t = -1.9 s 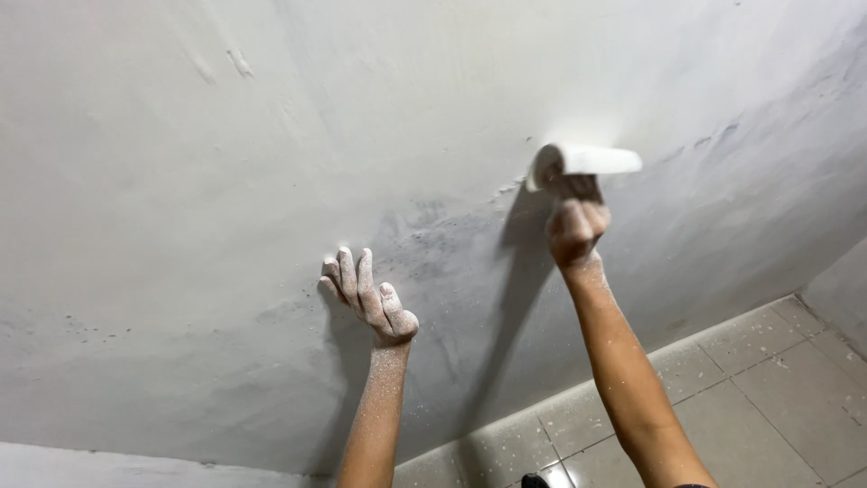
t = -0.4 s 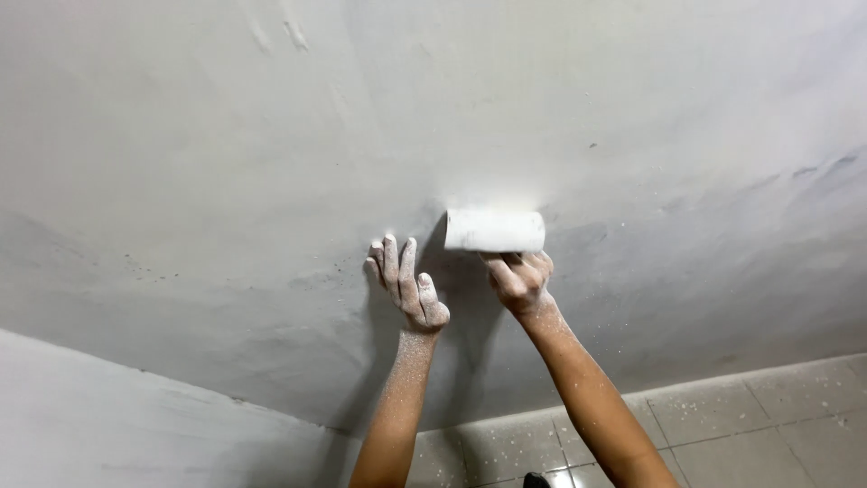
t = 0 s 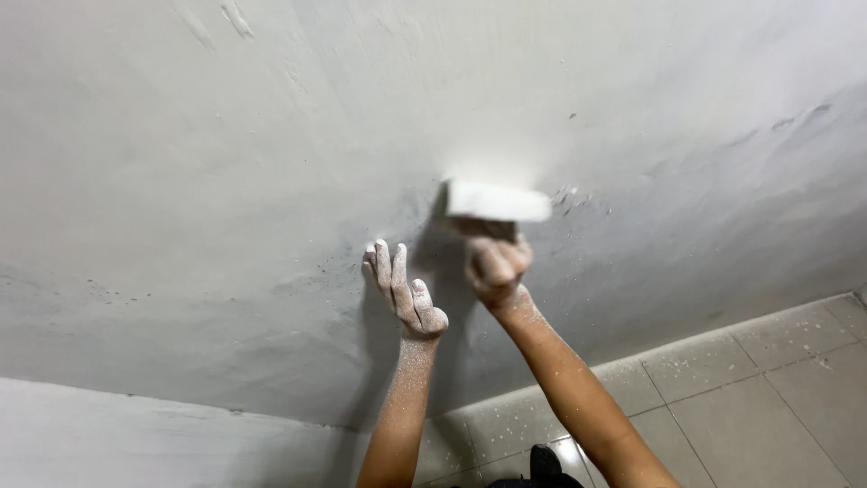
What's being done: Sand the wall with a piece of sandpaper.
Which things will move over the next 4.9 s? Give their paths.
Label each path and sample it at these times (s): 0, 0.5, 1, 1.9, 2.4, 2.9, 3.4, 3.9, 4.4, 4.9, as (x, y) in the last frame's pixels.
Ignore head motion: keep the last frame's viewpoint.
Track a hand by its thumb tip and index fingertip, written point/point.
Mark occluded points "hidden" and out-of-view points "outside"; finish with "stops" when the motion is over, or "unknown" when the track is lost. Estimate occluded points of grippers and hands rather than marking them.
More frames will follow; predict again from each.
dusty white sandpaper sheet: (496, 206) (427, 260) (461, 249) (478, 228) (515, 154) (508, 62) (360, 95) (264, 270) (244, 236) (285, 34)
left hand: (412, 285)/(397, 247) (398, 303)/(377, 270) (387, 311)/(364, 280) (404, 309)/(377, 278) (388, 310)/(361, 277) (363, 309)/(325, 276) (346, 325)/(304, 300) (298, 345)/(253, 332) (304, 352)/(260, 330) (316, 354)/(274, 328)
right hand: (485, 235)/(475, 252) (434, 272)/(433, 280) (462, 258)/(462, 267) (486, 242)/(481, 246) (515, 191)/(519, 197) (486, 149)/(479, 151) (357, 175)/(348, 170) (303, 287)/(276, 291) (292, 260)/(273, 249) (335, 106)/(313, 110)

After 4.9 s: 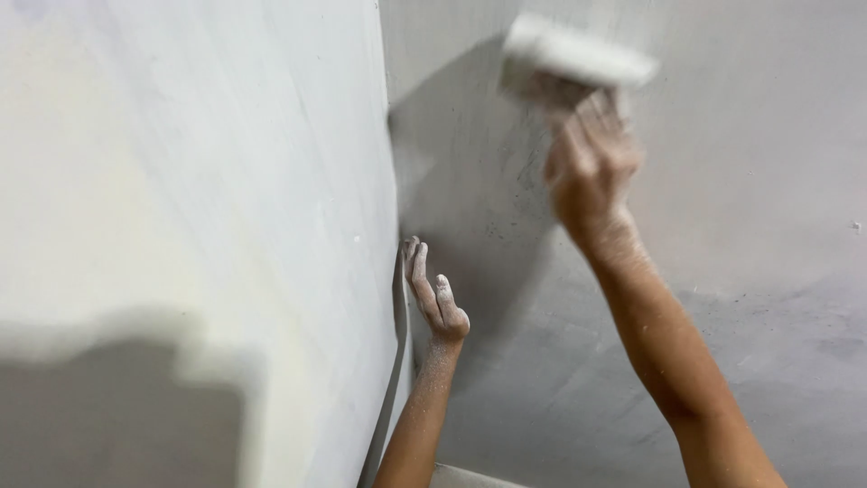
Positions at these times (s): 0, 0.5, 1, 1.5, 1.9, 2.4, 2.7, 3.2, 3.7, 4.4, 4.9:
dusty white sandpaper sheet: (573, 60) (726, 6) (684, 94) (599, 218) (581, 242) (531, 257) (655, 151) (653, 230) (739, 278) (731, 317) (738, 339)
left hand: (437, 281)/(422, 246) (445, 278)/(439, 245) (438, 280)/(431, 244) (422, 280)/(406, 246) (408, 280)/(398, 245) (455, 269)/(445, 236) (492, 253)/(475, 222) (508, 236)/(487, 206) (509, 236)/(494, 205) (590, 270)/(614, 252) (612, 260)/(613, 223)
right hand: (574, 105)/(558, 103) (677, 61)/(650, 75) (618, 157)/(609, 161) (571, 254)/(559, 269) (540, 268)/(530, 281) (537, 272)/(534, 290) (599, 207)/(600, 211) (632, 254)/(615, 262) (724, 309)/(724, 296) (718, 338)/(722, 329) (727, 363)/(730, 351)

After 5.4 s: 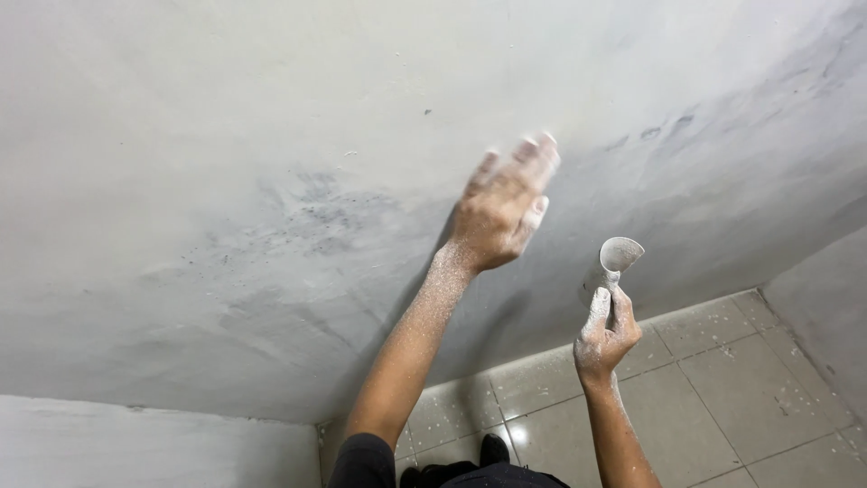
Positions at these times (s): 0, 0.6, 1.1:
dusty white sandpaper sheet: (614, 263) (554, 296) (554, 345)
left hand: (538, 200)/(549, 154) (460, 302)/(464, 294) (458, 340)/(476, 337)
right hand: (604, 296)/(605, 282) (567, 311)/(564, 297) (570, 350)/(562, 338)

